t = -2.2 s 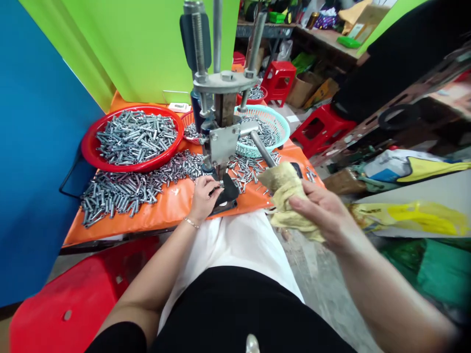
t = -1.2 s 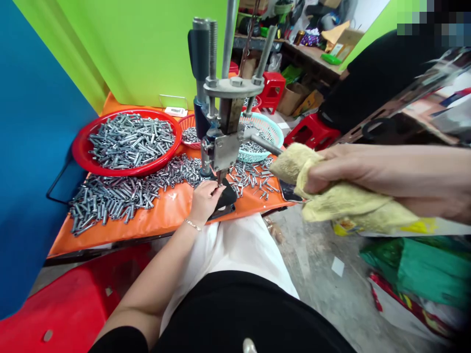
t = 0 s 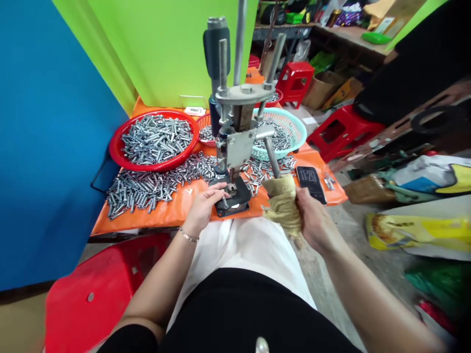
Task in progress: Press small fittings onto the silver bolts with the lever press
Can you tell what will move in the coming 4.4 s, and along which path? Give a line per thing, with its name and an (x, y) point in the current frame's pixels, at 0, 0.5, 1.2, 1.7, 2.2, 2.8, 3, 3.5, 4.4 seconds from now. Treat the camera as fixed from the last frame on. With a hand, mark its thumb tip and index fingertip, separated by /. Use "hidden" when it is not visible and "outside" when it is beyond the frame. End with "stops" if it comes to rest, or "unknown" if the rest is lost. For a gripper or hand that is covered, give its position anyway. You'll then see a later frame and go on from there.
press lever wrapped in yellow cloth: (283, 194) (266, 185) (267, 186) (268, 185) (256, 172) (259, 179) (252, 172) stops
silver bolt: hidden hidden hidden hidden hidden hidden (273, 180) (263, 192) (233, 196)
small metal fitting: hidden hidden (228, 186) (232, 184) (232, 185) (235, 189) (237, 199) (242, 203) hidden
left hand: (222, 190)/(225, 196) (184, 183)/(181, 184) (226, 189)/(227, 187) (233, 186)/(230, 189) (232, 186)/(231, 189) (238, 192)/(232, 195) (240, 200)/(236, 201) (244, 205)/(243, 205) (237, 197)/(234, 199)
right hand: (300, 187)/(273, 188) (263, 186)/(259, 183) (263, 188)/(260, 183) (258, 192)/(262, 181) (245, 176)/(251, 166) (261, 187)/(257, 175) (269, 183)/(268, 183) (271, 193)/(269, 191) (250, 183)/(258, 168)

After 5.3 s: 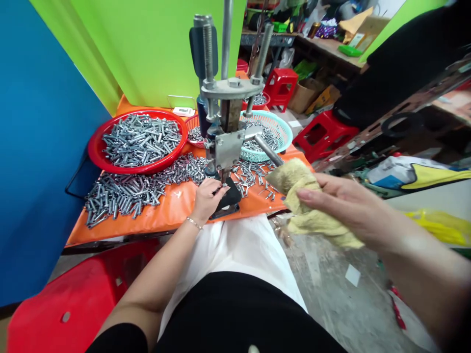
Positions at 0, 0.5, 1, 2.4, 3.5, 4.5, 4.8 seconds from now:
press lever wrapped in yellow cloth: (294, 183) (316, 143) (281, 189) hidden (250, 181) (245, 174) (252, 182)
silver bolt: (223, 186) (223, 185) (221, 188) (215, 204) hidden hidden hidden
left hand: (228, 186)/(224, 195) (226, 185)/(224, 190) (223, 193)/(222, 182) (212, 195)/(216, 199) (186, 179)/(186, 178) (222, 188)/(221, 188) (223, 192)/(221, 194)
right hand: (295, 187)/(296, 198) (372, 136)/(320, 162) (263, 200)/(265, 191) unknown

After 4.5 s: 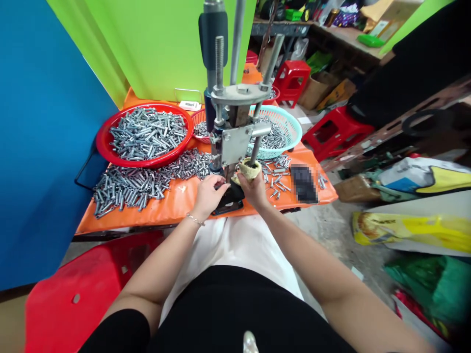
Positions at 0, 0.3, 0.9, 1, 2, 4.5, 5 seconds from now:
press lever wrapped in yellow cloth: (250, 172) (257, 180) (248, 172) (248, 172) (248, 172) (261, 182) (266, 188)
silver bolt: hidden hidden hidden (269, 177) (233, 198) (226, 186) (227, 183)
small metal fitting: (225, 182) (227, 186) (234, 198) (235, 200) hidden hidden hidden
left hand: (227, 185)/(225, 186) (227, 189)/(225, 191) (236, 200)/(233, 200) (237, 200)/(234, 201) (232, 204)/(232, 206) (225, 191)/(227, 184) (229, 185)/(228, 186)
right hand: (237, 174)/(244, 163) (243, 187)/(249, 176) (270, 183)/(269, 185) (268, 182)/(266, 183) (235, 199)/(232, 193) (252, 191)/(256, 179) (263, 199)/(265, 178)

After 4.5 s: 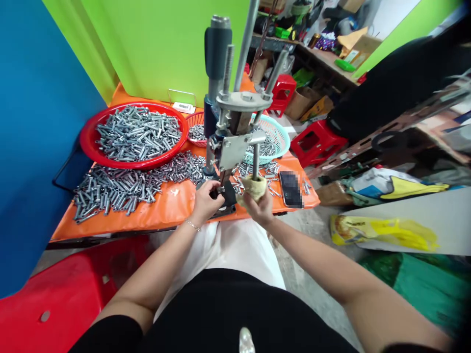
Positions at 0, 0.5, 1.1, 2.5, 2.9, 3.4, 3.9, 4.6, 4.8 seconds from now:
press lever wrapped in yellow cloth: (255, 187) (261, 194) (255, 190) (246, 180) (247, 180) (242, 176) (242, 176) (264, 195) (339, 174)
silver bolt: (220, 189) (222, 187) (218, 204) hidden hidden hidden hidden hidden hidden
silver bolt: hidden hidden hidden hidden hidden (259, 181) (242, 206) (218, 188) (222, 187)
small metal fitting: hidden hidden hidden (212, 190) (221, 189) (221, 190) (236, 202) hidden hidden
left hand: (219, 195)/(222, 187) (224, 188)/(223, 190) (219, 198)/(222, 202) (211, 192)/(210, 187) (221, 192)/(218, 188) (221, 192)/(218, 186) (233, 213)/(240, 204) (220, 185)/(214, 184) (225, 184)/(220, 183)
right hand: (247, 195)/(250, 184) (258, 203)/(260, 184) (261, 196)/(255, 182) (244, 191)/(244, 178) (244, 190)/(244, 178) (257, 184)/(257, 179) (250, 208)/(250, 208) (256, 199)/(250, 191) outside/(378, 143)

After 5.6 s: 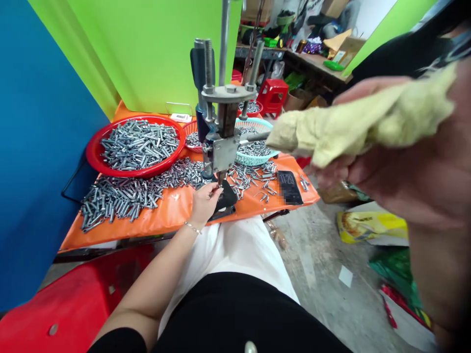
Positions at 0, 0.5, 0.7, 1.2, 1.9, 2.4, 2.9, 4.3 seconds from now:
press lever wrapped in yellow cloth: (316, 132) (285, 180) (252, 186) (265, 192) (248, 188) (247, 186) (243, 181) (238, 177)
silver bolt: (219, 187) (219, 190) (218, 192) (220, 189) (135, 191) hidden hidden hidden
left hand: (221, 189)/(223, 188) (218, 197)/(218, 185) (217, 200)/(218, 188) (222, 191)/(221, 195) (148, 187)/(146, 186) (188, 184)/(185, 183) (204, 194)/(203, 195) (232, 212)/(231, 213)
right hand: (409, 76)/(321, 110) (263, 198)/(265, 191) (245, 193)/(251, 183) (270, 195)/(260, 190) (253, 186)/(244, 183) (249, 185)/(240, 180) (246, 181)/(239, 177) (233, 203)/(231, 199)

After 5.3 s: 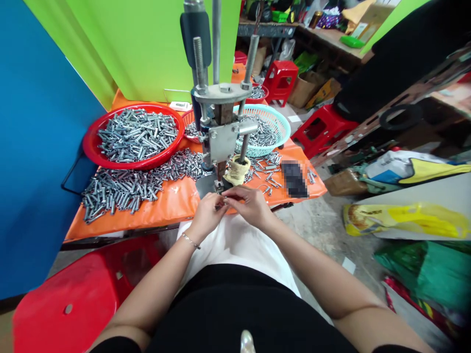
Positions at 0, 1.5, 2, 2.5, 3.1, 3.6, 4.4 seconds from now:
press lever wrapped in yellow cloth: (238, 170) (319, 140) (301, 153) (288, 169) (253, 179) (278, 187) (249, 178)
silver bolt: (222, 200) (220, 180) (221, 180) (221, 181) (219, 183) (215, 196) hidden
left hand: (225, 204)/(225, 206) (223, 181)/(223, 183) (223, 181)/(223, 184) (223, 183)/(223, 183) (222, 187)/(221, 179) (213, 186)/(216, 190) (178, 178)/(178, 178)
right hand: (226, 200)/(222, 195) (341, 143)/(322, 151) (300, 169)/(304, 174) (279, 185)/(287, 187) (243, 185)/(247, 176) (306, 183)/(279, 169) (243, 184)/(244, 175)

